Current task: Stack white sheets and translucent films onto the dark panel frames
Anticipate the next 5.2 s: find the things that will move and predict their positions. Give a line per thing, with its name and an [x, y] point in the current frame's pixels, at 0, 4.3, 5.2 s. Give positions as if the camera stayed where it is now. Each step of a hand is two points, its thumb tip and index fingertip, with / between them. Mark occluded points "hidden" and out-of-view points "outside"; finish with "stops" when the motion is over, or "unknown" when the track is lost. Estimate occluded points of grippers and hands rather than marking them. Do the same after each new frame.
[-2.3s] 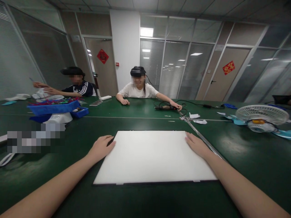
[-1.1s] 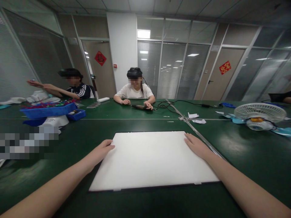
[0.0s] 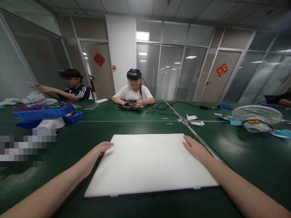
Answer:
left hand: [110, 145]/[113, 145] [109, 144]/[105, 155] [109, 144]/[106, 154]

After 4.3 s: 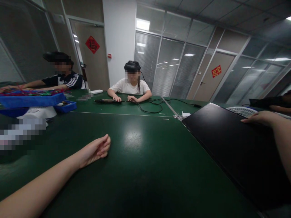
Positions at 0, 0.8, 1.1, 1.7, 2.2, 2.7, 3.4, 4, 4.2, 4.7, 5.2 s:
dark glossy panel frame: hidden hidden [229, 141] [168, 127] [140, 154] [139, 154] [143, 157] [145, 158] stops
left hand: [109, 136]/[105, 146] [109, 135]/[106, 145] [109, 135]/[106, 145] [99, 130]/[99, 129] [103, 140]/[105, 135] [102, 138]/[103, 135] [105, 142]/[109, 138] [105, 141]/[105, 134] [105, 141]/[105, 133] [105, 140]/[106, 132] [107, 140]/[109, 133]

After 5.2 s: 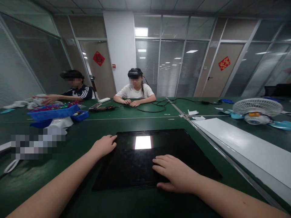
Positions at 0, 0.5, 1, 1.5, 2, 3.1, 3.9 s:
left hand: [115, 142]/[117, 136] [115, 143]/[117, 135] [115, 142]/[117, 135] [116, 141]/[117, 135] [118, 141]/[117, 137] [121, 142]/[119, 143] [114, 137]/[117, 136]

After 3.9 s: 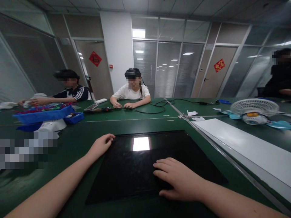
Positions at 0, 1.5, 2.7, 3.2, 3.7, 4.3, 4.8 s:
left hand: [112, 141]/[115, 139] [113, 142]/[116, 137] [111, 149]/[108, 153] stops
right hand: [161, 198]/[153, 176] [184, 148]/[181, 142] [197, 145]/[200, 149] [197, 144]/[199, 149] [198, 144]/[199, 149] [198, 145]/[201, 150] [199, 147]/[202, 151]

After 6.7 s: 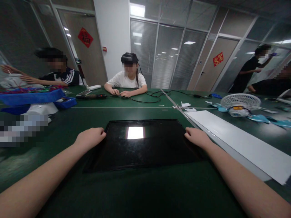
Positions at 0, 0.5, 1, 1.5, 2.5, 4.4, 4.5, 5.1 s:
dark glossy panel frame: [145, 143] [145, 143] [145, 144] [148, 144] [147, 149] stops
white sheet: [232, 137] [232, 137] [232, 137] [232, 137] [232, 137] [243, 142] stops
right hand: [186, 133]/[188, 136] [187, 133]/[189, 137] [187, 132]/[189, 137] [186, 134]/[188, 137] [188, 134]/[191, 139] [211, 129]/[223, 134] unknown

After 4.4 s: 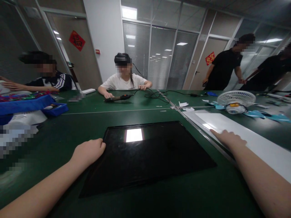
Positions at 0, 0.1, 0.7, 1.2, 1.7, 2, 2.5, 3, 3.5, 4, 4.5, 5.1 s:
white sheet: [246, 140] [245, 141] [244, 142] [235, 138] [228, 134] [224, 132] [226, 135] [191, 139] [157, 153] [131, 112] [147, 150] [149, 152]
left hand: [104, 143]/[102, 146] [104, 143]/[102, 145] [104, 143]/[102, 146] [104, 142]/[102, 147] [92, 128]/[83, 139] [96, 131]/[88, 142] [106, 140]/[102, 147] [117, 146]/[114, 133] [120, 160]/[128, 151] [104, 131]/[106, 130] [110, 141]/[111, 141] [105, 141]/[105, 136]

